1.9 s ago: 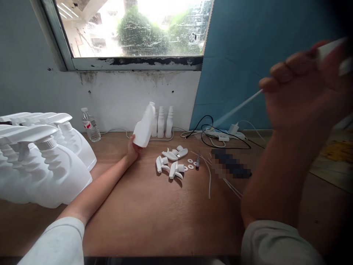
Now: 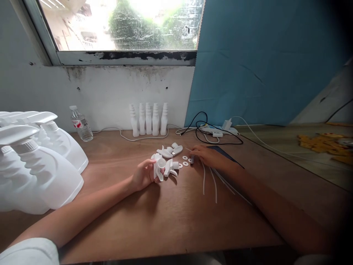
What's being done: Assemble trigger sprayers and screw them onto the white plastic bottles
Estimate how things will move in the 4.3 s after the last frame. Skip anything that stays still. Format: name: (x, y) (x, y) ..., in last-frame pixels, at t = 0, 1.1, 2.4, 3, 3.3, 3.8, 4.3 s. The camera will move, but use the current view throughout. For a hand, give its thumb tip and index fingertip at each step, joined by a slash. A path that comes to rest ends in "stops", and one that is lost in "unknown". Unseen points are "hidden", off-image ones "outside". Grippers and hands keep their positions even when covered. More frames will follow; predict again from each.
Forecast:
white trigger sprayer: (159, 165) (161, 170) (158, 175) (156, 162) (148, 150) stops
small screwdriver: (192, 158) (179, 186) (188, 168) (187, 178) (191, 179) (202, 154) (186, 163)
white ring washer: hidden hidden (160, 173) (167, 199) (179, 199) (181, 166) (181, 166)
white trigger sprayer: (171, 168) (171, 168) (171, 168) (171, 168) (171, 168) (171, 168) (161, 165)
left hand: (156, 158)/(161, 165) (163, 157)/(161, 167) (164, 162)/(162, 171) (161, 158)/(157, 163) (147, 147)/(151, 146) (145, 148)/(146, 148) (144, 150)/(146, 147)
right hand: (199, 154)/(190, 155) (172, 179)/(177, 186) (178, 165)/(185, 169) (177, 175)/(184, 182) (184, 180)/(191, 183) (193, 151)/(194, 155) (177, 162)/(180, 162)

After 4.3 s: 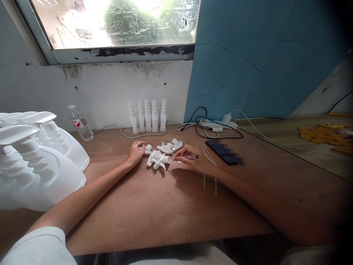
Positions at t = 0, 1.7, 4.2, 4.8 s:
small screwdriver: (185, 158) hidden (203, 153) (203, 153)
white trigger sprayer: hidden (109, 119) (218, 129) (213, 128)
thin white dip tube: hidden hidden (231, 172) (226, 160)
left hand: (144, 147)/(147, 145) (106, 125)/(113, 111) unknown
right hand: (177, 158)/(180, 158) (176, 141)/(171, 132) (219, 129)/(214, 133) (213, 129)/(206, 134)

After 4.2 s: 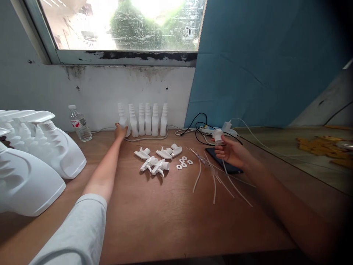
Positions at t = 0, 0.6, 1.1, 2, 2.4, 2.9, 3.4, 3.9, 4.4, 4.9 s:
small screwdriver: (203, 160) (203, 160) (201, 157) (198, 152) (197, 171) (192, 197) (192, 204) (191, 187) (194, 183) (194, 181)
white trigger sprayer: (218, 136) (214, 135) (166, 177) (164, 179) (164, 181) (165, 180) (166, 183) (165, 181) (165, 183) (166, 187)
white ring washer: hidden hidden (168, 176) (163, 179) (163, 181) (164, 180) (165, 183) (164, 180) (164, 183) (165, 187)
thin white dip tube: (232, 181) (227, 168) (214, 159) (231, 174) (242, 184) stops
right hand: (220, 137)/(215, 140) (213, 136)/(207, 140) (185, 150)/(189, 163) (190, 153)/(190, 151) (186, 173)/(192, 173) (183, 188)/(189, 200) (181, 193)/(194, 209) (179, 184)/(188, 196) (184, 177)/(185, 187) (183, 177)/(189, 184)

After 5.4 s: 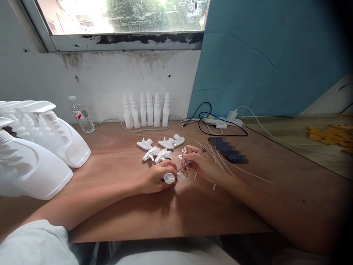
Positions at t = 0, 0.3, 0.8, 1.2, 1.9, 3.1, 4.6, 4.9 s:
small screwdriver: (190, 161) (189, 164) (194, 174) (208, 143) (214, 138) (200, 149) stops
white trigger sprayer: (170, 178) (169, 174) (150, 154) (130, 135) (133, 141) (135, 146) stops
white ring washer: (169, 177) (173, 196) (181, 195) (182, 160) stops
white plastic bottle: hidden hidden hidden hidden (69, 143) hidden (180, 150) (132, 155)
white trigger sprayer: hidden hidden hidden hidden (40, 108) hidden (188, 63) (231, 25)
left hand: (177, 183)/(177, 180) (174, 178)/(174, 176) (157, 156)/(154, 151) (131, 134)/(134, 139) (137, 138)/(137, 140) unknown
right hand: (183, 157)/(193, 160) (184, 158)/(194, 161) (185, 172)/(195, 174) (201, 140)/(207, 145) (206, 137)/(210, 141) (206, 144)/(196, 139) (199, 88)/(176, 93) (228, 61)/(211, 45)

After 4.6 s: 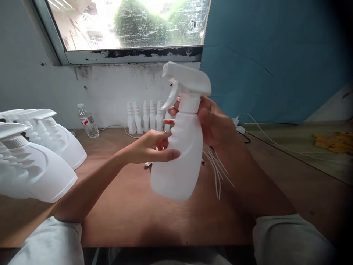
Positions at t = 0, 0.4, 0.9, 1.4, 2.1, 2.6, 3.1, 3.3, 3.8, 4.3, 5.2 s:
small screwdriver: (200, 156) (200, 156) (200, 156) (200, 156) (200, 156) (200, 156) (200, 156) (200, 155) (200, 142) (191, 165) (190, 164)
white plastic bottle: (179, 156) (135, 160) (114, 126) (115, 124) (119, 121) stops
white trigger sprayer: (186, 79) (220, 53) (292, 30) (269, 34) (184, 115) (166, 162) (173, 183) (172, 182) (172, 176) (172, 168) (169, 173)
white ring washer: hidden hidden hidden hidden hidden hidden (175, 186) (174, 183) (174, 176) (175, 167) (173, 173)
thin white dip tube: hidden (194, 103) (214, 111) (213, 117) (213, 156) (219, 191) (221, 172) (221, 173) (221, 173) hidden hidden
left hand: (179, 155)/(173, 155) (142, 139)/(146, 148) (115, 123)/(109, 122) (118, 135)/(111, 133) (130, 130)/(126, 127) (171, 169)/(175, 162) (169, 181)/(181, 179) (167, 181)/(179, 176) (168, 175)/(177, 172) (168, 168)/(177, 166) (175, 181)/(175, 173)
right hand: (194, 102)/(176, 105) (219, 81)/(205, 66) (288, 41)/(267, 50) (266, 51)/(247, 57) (193, 111)/(195, 121) (179, 153)/(185, 160) (200, 144)/(200, 141) (203, 153)/(195, 152) (199, 142)/(202, 139) (186, 169)/(190, 166) (185, 166)/(190, 166)

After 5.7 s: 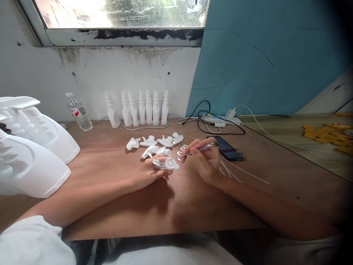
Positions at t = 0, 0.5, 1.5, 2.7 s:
small screwdriver: (199, 150) (193, 149) (185, 148) (193, 151)
white trigger sprayer: (167, 164) (170, 171) (166, 162) (157, 155)
white ring washer: (170, 163) (173, 171) (170, 161) (187, 179)
left hand: (172, 172)/(172, 167) (175, 178)/(177, 168) (173, 171)/(173, 164) (161, 162)/(161, 153)
right hand: (192, 150)/(197, 149) (190, 145)/(194, 146) (183, 143)/(186, 146) (184, 153)/(189, 153)

